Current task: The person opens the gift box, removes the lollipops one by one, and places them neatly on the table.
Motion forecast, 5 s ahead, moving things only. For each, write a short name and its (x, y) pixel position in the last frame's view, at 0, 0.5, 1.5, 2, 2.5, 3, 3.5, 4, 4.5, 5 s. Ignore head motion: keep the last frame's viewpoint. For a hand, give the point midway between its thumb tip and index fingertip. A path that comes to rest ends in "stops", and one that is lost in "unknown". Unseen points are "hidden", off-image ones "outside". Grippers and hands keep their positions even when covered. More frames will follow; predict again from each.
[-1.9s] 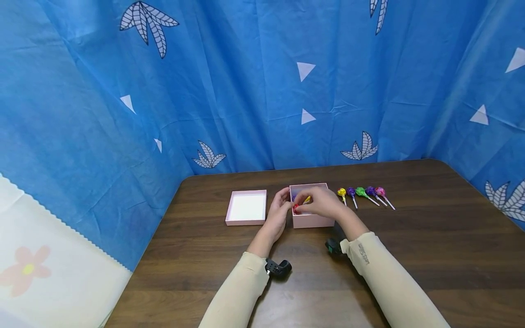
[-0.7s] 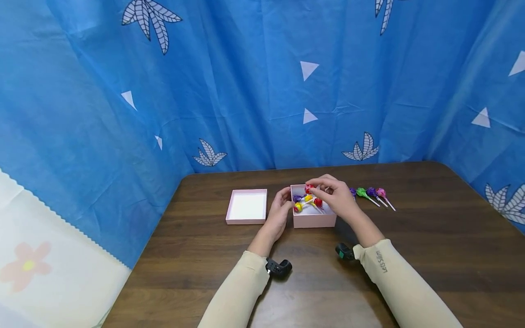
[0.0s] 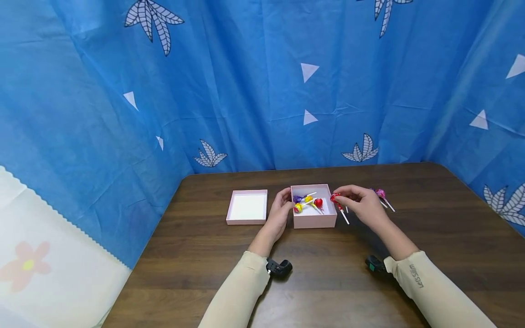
red lollipop: (335, 200) (347, 210) (348, 218) stops
right hand: (336, 196) (349, 206) (349, 213) (350, 209) (349, 202) (332, 192) (313, 194) (304, 199) (299, 205) (297, 209)

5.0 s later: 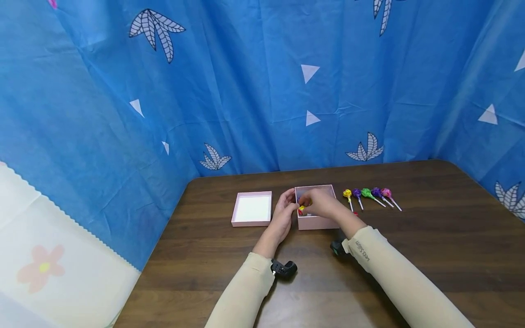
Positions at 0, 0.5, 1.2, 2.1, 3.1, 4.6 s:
yellow and red lollipop: (302, 209) (302, 210) (302, 202) (304, 192) (340, 192) (365, 217)
right hand: (301, 210) (301, 212) (302, 204) (303, 192) (340, 192) (367, 215)

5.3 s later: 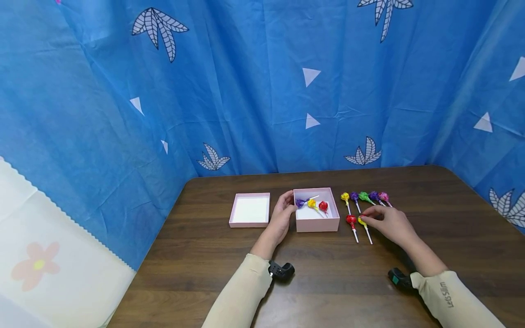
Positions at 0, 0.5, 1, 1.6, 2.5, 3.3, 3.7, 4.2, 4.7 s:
right hand: (364, 218) (363, 214) (358, 208) (331, 206) (303, 204) (302, 202) (302, 205) (298, 210) (299, 212)

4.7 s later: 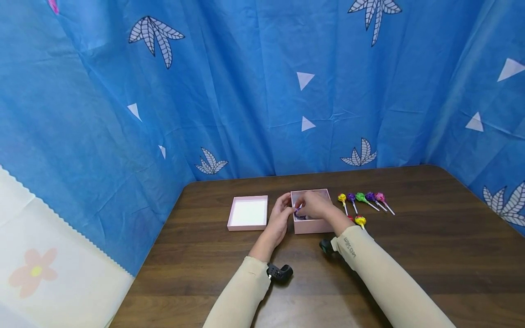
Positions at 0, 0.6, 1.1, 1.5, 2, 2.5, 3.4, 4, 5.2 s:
purple lollipop: (298, 210) (299, 199) (310, 188) (323, 185) (340, 189) (363, 200) (372, 218) stops
right hand: (296, 214) (298, 201) (310, 188) (324, 186) (342, 189) (365, 199) (373, 218) (373, 220) (370, 207)

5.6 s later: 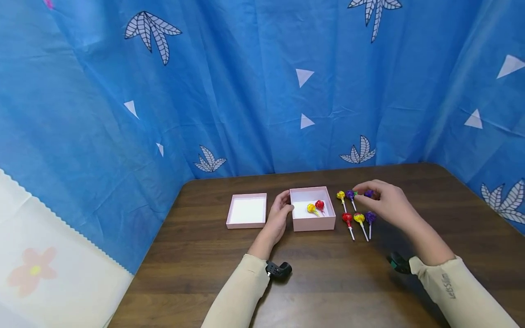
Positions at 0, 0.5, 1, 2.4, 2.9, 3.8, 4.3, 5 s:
yellow lollipop: (312, 209) (312, 209) (312, 209) (312, 210) (311, 210) (309, 208) (310, 203) (322, 188)
right hand: (357, 196) (330, 196) (317, 202) (309, 210) (309, 212) (308, 210) (308, 204) (322, 188)

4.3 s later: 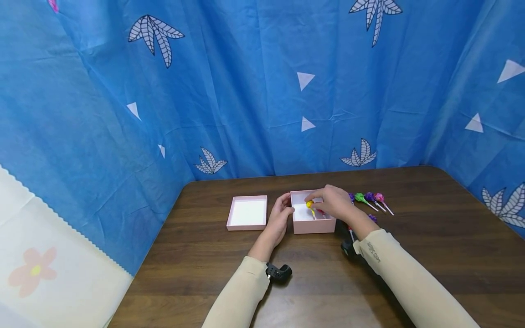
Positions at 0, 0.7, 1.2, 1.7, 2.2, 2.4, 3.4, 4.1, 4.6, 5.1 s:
yellow lollipop: (310, 205) (322, 190) (343, 194) (366, 204) (378, 209) (380, 211) (383, 221) stops
right hand: (308, 206) (322, 190) (344, 191) (367, 201) (380, 206) (382, 208) (385, 219) (384, 216) (380, 211) (365, 201)

